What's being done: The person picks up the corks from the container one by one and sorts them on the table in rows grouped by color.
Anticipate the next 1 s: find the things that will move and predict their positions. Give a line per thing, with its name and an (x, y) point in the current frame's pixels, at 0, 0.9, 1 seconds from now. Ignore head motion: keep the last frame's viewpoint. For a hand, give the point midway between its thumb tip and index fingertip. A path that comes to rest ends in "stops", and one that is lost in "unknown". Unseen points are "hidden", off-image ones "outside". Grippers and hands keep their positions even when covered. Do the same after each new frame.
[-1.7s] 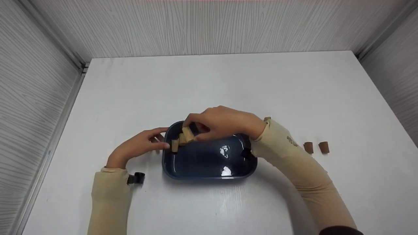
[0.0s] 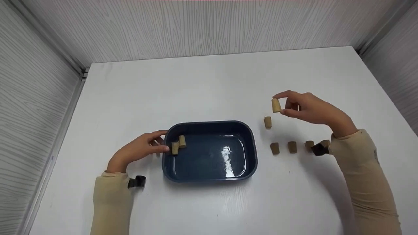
light tan cork: (276, 105) (290, 114) (290, 115)
right hand: (275, 103) (289, 112) (288, 114)

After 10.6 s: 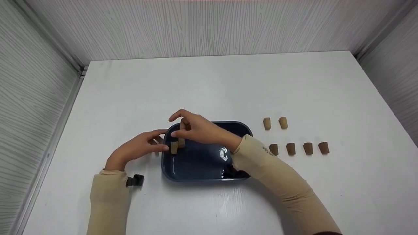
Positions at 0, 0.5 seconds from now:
right hand: (169, 124) (170, 135)

